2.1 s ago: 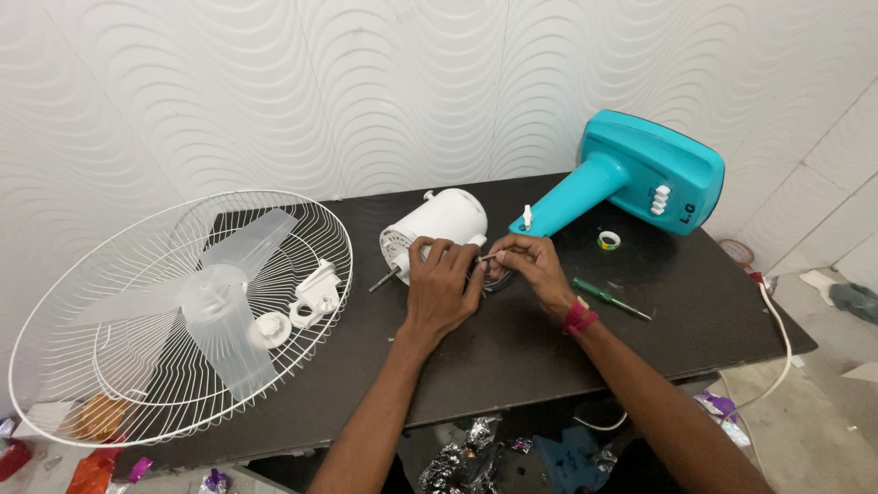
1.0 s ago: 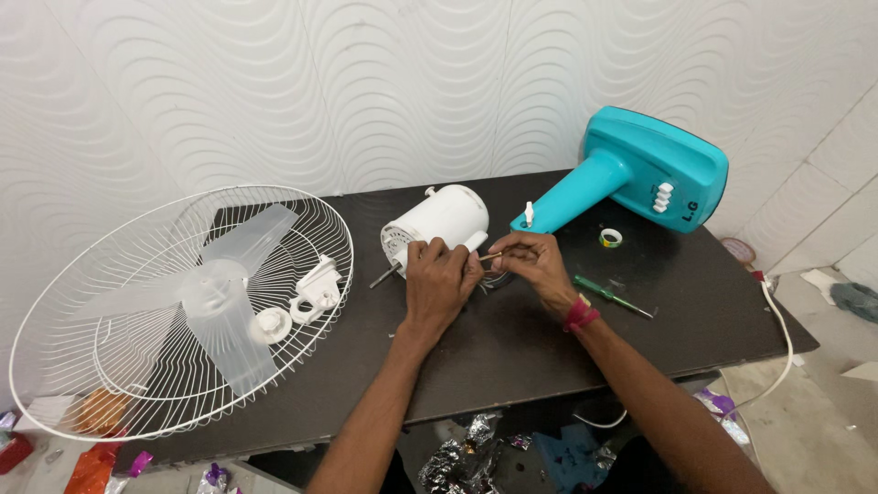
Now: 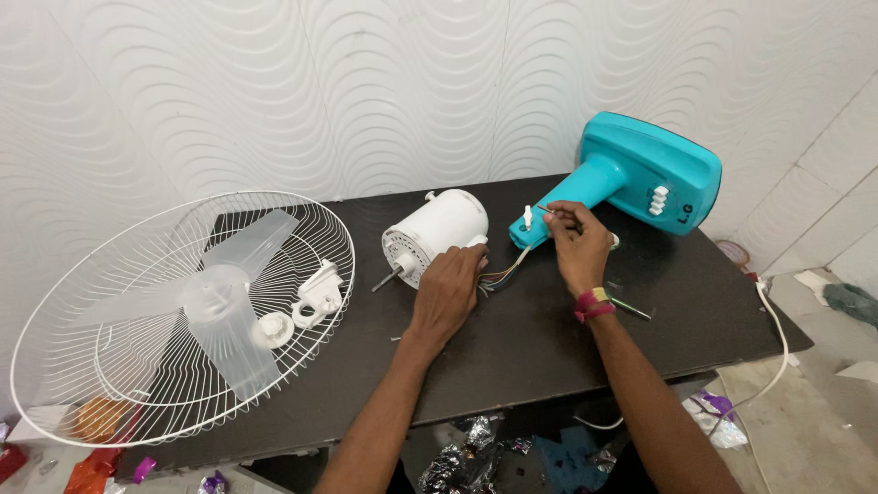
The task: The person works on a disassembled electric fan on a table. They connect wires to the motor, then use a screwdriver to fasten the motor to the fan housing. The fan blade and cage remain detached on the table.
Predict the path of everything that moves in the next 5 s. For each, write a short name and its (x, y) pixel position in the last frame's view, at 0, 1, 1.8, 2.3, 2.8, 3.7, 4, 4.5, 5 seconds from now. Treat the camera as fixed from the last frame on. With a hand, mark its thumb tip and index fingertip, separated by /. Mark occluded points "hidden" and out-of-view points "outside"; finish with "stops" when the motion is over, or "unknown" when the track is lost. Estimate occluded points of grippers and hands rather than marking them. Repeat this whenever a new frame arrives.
white plastic neck bracket: (321, 285) (321, 285) (325, 279) (337, 261) (482, 328) (492, 303) (476, 296) (410, 260) (366, 244)
long metal bolt: (546, 209) (538, 228) hidden hidden hidden hidden hidden hidden hidden
left hand: (486, 263)/(482, 253) (462, 251)/(456, 248) (327, 272)/(300, 276) (327, 252)/(316, 264) (476, 314)/(476, 332) (482, 295)/(488, 310) (464, 286)/(474, 296) (397, 252)/(411, 262) (352, 235)/(363, 242)
right hand: (546, 216)/(550, 208) (547, 214)/(548, 219) (547, 226)/(536, 230) (534, 234)/(525, 231) (503, 324)/(497, 316) (499, 289)/(488, 279) (495, 301)/(494, 290) (502, 286)/(501, 282) (449, 320)/(446, 302)

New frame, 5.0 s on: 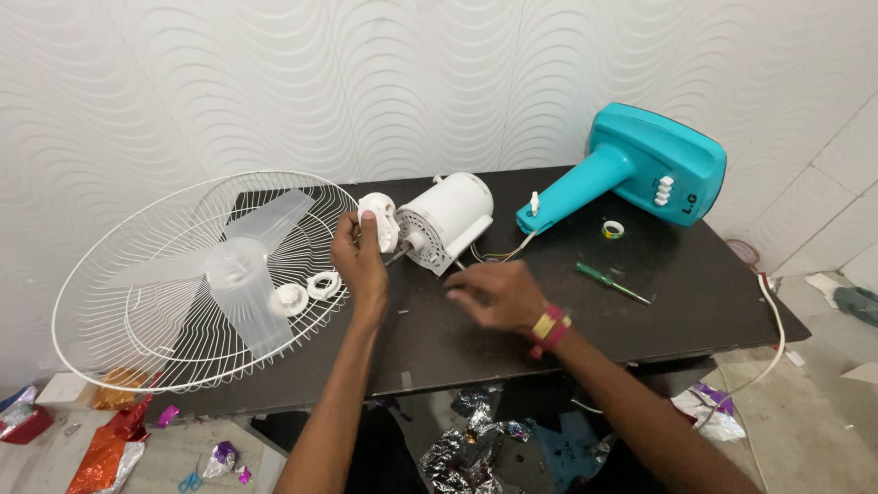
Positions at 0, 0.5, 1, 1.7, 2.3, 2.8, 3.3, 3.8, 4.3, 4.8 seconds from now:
teal fan base with neck: (630, 165) (630, 165) (629, 163) (631, 163) (646, 156) (634, 146) (659, 165) (661, 171) (663, 180) (658, 186)
white plastic neck bracket: (379, 221) (394, 214) (474, 221) (497, 209) (488, 196) (475, 186) (481, 189) (488, 203) (490, 215) (491, 220)
left hand: (366, 212)/(376, 220) (382, 205)/(391, 219) (460, 207)/(459, 214) (500, 219)/(480, 194) (495, 204)/(477, 183) (487, 197)/(461, 174) (483, 194)/(473, 187) (491, 204)/(485, 193) (496, 237)/(489, 201) (501, 236)/(486, 211)
right hand: (454, 297)/(452, 280) (454, 353)/(447, 347) (576, 186)/(596, 190) (570, 181)/(563, 177) (594, 181)/(582, 158) (593, 175)/(569, 160) (599, 191)/(590, 159) (602, 219)/(605, 177) (611, 235)/(613, 196) (616, 224)/(604, 200)

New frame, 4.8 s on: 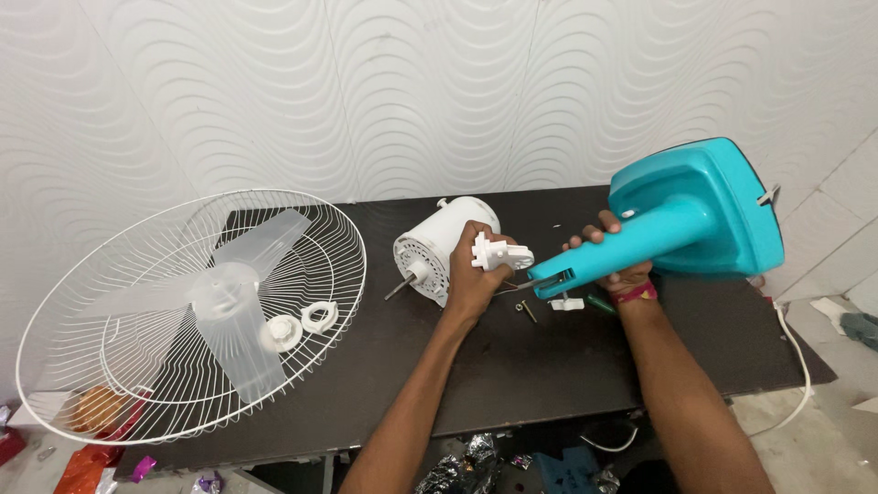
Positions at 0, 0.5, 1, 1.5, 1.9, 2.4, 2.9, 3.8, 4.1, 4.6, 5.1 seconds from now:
teal fan base with neck: (678, 221) (664, 197) (653, 188) (644, 186) (640, 185) (635, 185) (623, 183) (613, 185) stops
white plastic neck bracket: (499, 254) (495, 241) (494, 240) (491, 240) (488, 240) (480, 233) (504, 256) (525, 274) (514, 268) stops
left hand: (508, 269)/(492, 242) (512, 246)/(486, 227) (511, 242)/(482, 224) (510, 241)/(484, 229) (514, 241)/(488, 232) (508, 239)/(476, 226) (516, 269)/(493, 233) (552, 285)/(516, 249) (537, 277)/(503, 244) (530, 284)/(512, 247) (540, 287)/(512, 238)
right hand: (629, 257)/(617, 231) (609, 247)/(601, 197) (602, 223)/(589, 193) (587, 220)/(579, 202) (584, 220)/(573, 204) (587, 215)/(575, 199) (589, 209)/(572, 201) (583, 207)/(562, 203) stops

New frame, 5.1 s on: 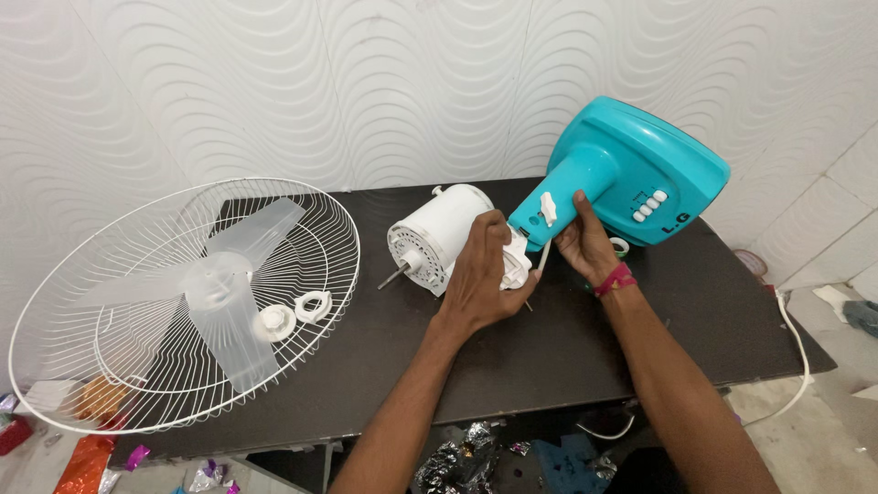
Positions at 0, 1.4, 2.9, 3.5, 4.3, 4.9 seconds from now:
teal fan base with neck: (609, 172) (603, 177) (591, 178) (591, 177) (596, 180) (597, 182)
white plastic neck bracket: (514, 261) (512, 253) (506, 248) (509, 241) (512, 250) (520, 266)
left hand: (537, 275)/(509, 225) (542, 277)/(489, 188) (483, 217)/(498, 215) (493, 219)/(502, 212) (497, 229)/(502, 215) (504, 243)/(510, 233)
right hand: (580, 193)/(557, 192) (571, 196)/(548, 195) (513, 309)/(504, 288) (525, 272)/(511, 264) (535, 253)/(532, 241) (538, 260)/(530, 252)

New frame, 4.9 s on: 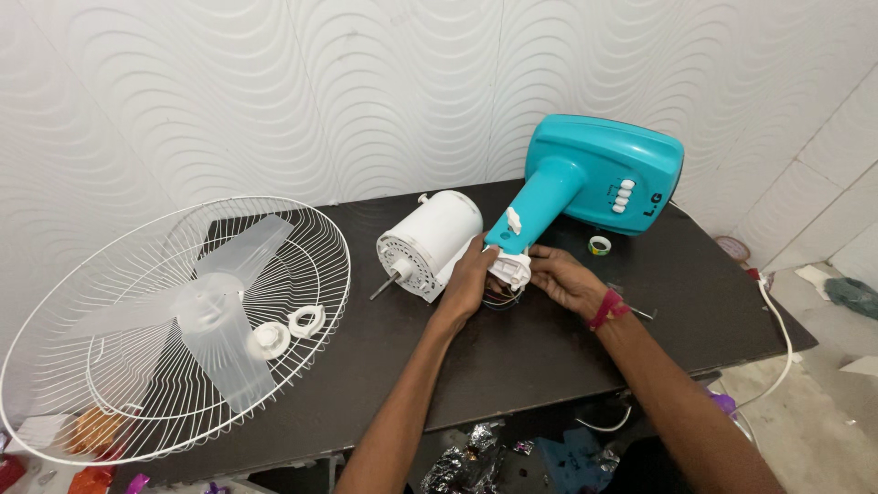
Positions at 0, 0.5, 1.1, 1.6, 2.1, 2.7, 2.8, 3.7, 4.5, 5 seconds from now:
left hand: (492, 247)/(498, 237) (497, 243)/(502, 231) (498, 242)/(505, 240) (502, 255)/(500, 250) (519, 273)/(503, 259) (520, 274)/(509, 261) (521, 276)/(509, 260) (515, 279)/(503, 260) (506, 251)/(500, 243) (515, 255)/(503, 223)
right hand: (528, 261)/(519, 254) (540, 252)/(524, 246) (535, 251)/(519, 250) (536, 248)/(522, 251) (531, 249)/(519, 251) (531, 252)/(519, 254) (531, 252)/(520, 255) (522, 256)/(528, 257) (508, 296)/(509, 268) (529, 280)/(528, 268)

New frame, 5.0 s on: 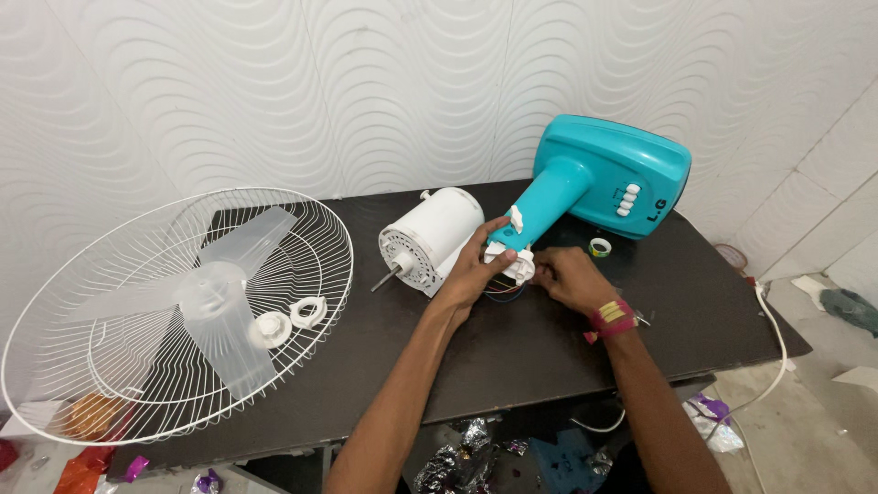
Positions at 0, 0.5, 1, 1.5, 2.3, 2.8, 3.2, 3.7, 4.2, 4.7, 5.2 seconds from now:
teal fan base with neck: (587, 180) (590, 181) (591, 184) (591, 184) (592, 184) (593, 180) (596, 180) (628, 189) stops
white plastic neck bracket: (516, 265) (523, 276) (523, 280) (522, 282) (517, 284) (525, 283) (522, 282) stops
long metal bolt: hidden (543, 231) (516, 245) hidden hidden (516, 255) (516, 255) (516, 255) (522, 262) stops
green screwdriver: (619, 303) (619, 303) (619, 303) (619, 303) (619, 303) (619, 303) (582, 271) (569, 250) (555, 271) (554, 275) (557, 281)
left hand: (520, 252)/(508, 221) (523, 269)/(513, 236) (523, 274)/(515, 244) (525, 280)/(514, 240) (525, 283)/(499, 240) (527, 281)/(503, 244) (526, 285)/(503, 239) (529, 296)/(519, 230) stops
right hand: (532, 277)/(531, 266) (556, 226)/(554, 214) (522, 251)/(510, 238) (515, 258)/(515, 246) (524, 262)/(519, 257) (592, 261)/(594, 252) (585, 273)/(578, 259) (576, 252)/(582, 240) (562, 274)/(565, 260) (554, 277)/(563, 267) (554, 277)/(568, 265)

